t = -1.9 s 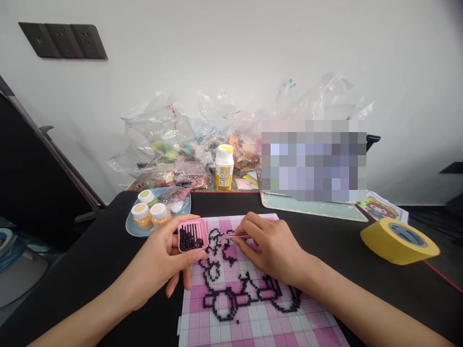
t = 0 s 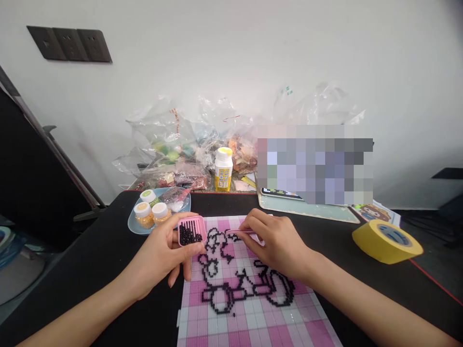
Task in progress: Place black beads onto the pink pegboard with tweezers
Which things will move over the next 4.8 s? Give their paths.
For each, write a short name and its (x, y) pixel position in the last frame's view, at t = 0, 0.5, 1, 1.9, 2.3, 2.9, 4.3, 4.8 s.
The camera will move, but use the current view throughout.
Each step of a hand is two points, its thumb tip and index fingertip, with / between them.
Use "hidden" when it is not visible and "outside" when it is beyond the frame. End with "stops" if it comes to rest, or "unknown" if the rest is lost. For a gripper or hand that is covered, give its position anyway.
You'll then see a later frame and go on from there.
pink tweezers: (242, 231) (237, 234) (239, 231) (233, 238) (230, 238) (231, 236) (236, 235) (237, 236)
right hand: (239, 230)/(243, 233) (235, 232)/(237, 236) (235, 231)/(237, 235) (231, 235)/(232, 240) (228, 237)/(230, 240) (230, 234)/(232, 239) (235, 234)/(238, 239) (237, 233)/(239, 238)

